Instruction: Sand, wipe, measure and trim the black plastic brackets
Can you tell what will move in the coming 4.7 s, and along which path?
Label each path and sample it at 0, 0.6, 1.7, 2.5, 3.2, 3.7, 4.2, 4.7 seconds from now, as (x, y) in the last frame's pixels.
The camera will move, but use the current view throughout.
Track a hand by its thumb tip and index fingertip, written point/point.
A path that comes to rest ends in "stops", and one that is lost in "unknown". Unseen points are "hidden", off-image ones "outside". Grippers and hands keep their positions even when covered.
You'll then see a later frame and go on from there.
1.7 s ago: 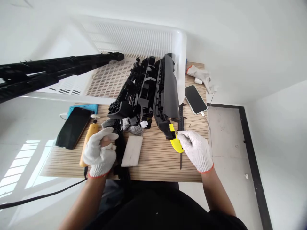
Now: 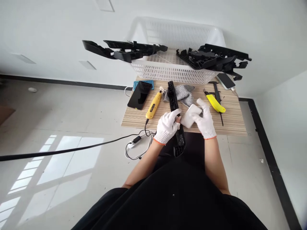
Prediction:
long black plastic bracket: (176, 118) (174, 116) (175, 114) (182, 103) (185, 97) (186, 97) (181, 100) (178, 100)
white and grey-green sanding block: (191, 116) (188, 114) (189, 120) (217, 126) (229, 109) (232, 109) (227, 110) (225, 112)
left hand: (179, 118)/(180, 112) (177, 117)/(177, 111) (186, 125)/(179, 116) (203, 108)/(192, 107) (217, 99)/(214, 98) (211, 102)/(213, 98) (211, 102)/(210, 101) (214, 102)/(211, 103)
right hand: (189, 114)/(196, 100) (187, 114)/(188, 108) (190, 117)/(191, 110) (216, 126)/(216, 123) (231, 108)/(233, 103) (234, 108)/(237, 103) (228, 109)/(231, 104) (226, 108)/(228, 105)

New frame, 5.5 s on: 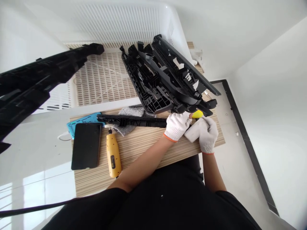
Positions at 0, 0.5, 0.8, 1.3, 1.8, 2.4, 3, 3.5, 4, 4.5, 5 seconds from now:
white and grey-green sanding block: (195, 131) (202, 124) (207, 123) (203, 129) (198, 136) (202, 130) (195, 132) (192, 135) (200, 125) (201, 125) (199, 126)
right hand: (201, 123)/(202, 117) (205, 119)/(206, 114) (211, 118)/(211, 112) unknown

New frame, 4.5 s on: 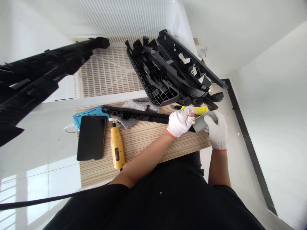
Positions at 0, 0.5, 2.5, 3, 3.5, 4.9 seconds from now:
long black plastic bracket: (150, 117) (150, 117) (162, 125) (162, 125) (162, 125) (186, 124)
white and grey-green sanding block: (204, 121) (202, 123) (204, 126) (202, 128) (206, 122) (207, 129)
right hand: (201, 120)/(203, 112) (198, 121)/(199, 113) (207, 131)/(208, 116) (202, 131)/(205, 118) (200, 129)/(209, 113) (214, 130)/(209, 120)

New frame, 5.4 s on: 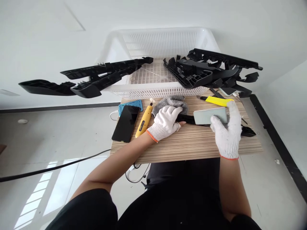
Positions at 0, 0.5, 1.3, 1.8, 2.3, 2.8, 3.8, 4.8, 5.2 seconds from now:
long black plastic bracket: (211, 125) (209, 124) (208, 126) (214, 138) (214, 138) (214, 138) (214, 138) (213, 138) (212, 138)
white and grey-green sanding block: (210, 116) (209, 113) (199, 121) (199, 127) (206, 134) (206, 131) (202, 127) (204, 132) (204, 125)
yellow corded rotary tool: (144, 120) (144, 120) (144, 120) (144, 120) (150, 117) (148, 113) (142, 101) stops
left hand: (184, 121)/(180, 109) (185, 120)/(181, 109) (184, 123)/(181, 110) (152, 136)/(150, 118) (135, 140)/(132, 125) unknown
right hand: (214, 118)/(224, 103) (210, 116)/(212, 117) (200, 114)/(196, 104) (202, 122)/(198, 110) (210, 129)/(205, 117) (210, 128)/(206, 116) (206, 123)/(201, 111) (206, 123)/(201, 113) (205, 120)/(201, 112)

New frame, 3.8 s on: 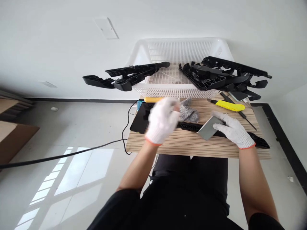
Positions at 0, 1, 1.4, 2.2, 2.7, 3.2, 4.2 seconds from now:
long black plastic bracket: (220, 134) (220, 137) (218, 137) (216, 142) (217, 130) (219, 129) (214, 129)
left hand: (161, 110)/(163, 103) (194, 120)/(199, 117) (193, 121)/(199, 117) (191, 122)/(198, 117) (192, 120)/(198, 116) (204, 135)/(202, 120) (202, 132)/(204, 123)
right hand: (213, 125)/(210, 114) (214, 124)/(209, 115) (213, 122)/(210, 114) (218, 123)/(217, 115) (216, 123)/(218, 115) (212, 127)/(215, 117) unknown

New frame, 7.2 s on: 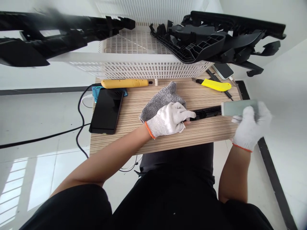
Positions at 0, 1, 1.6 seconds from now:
white and grey-green sanding block: (239, 108) (238, 101) (226, 103)
right hand: (242, 108)/(249, 100) (241, 101)/(245, 97) (231, 100)/(235, 97)

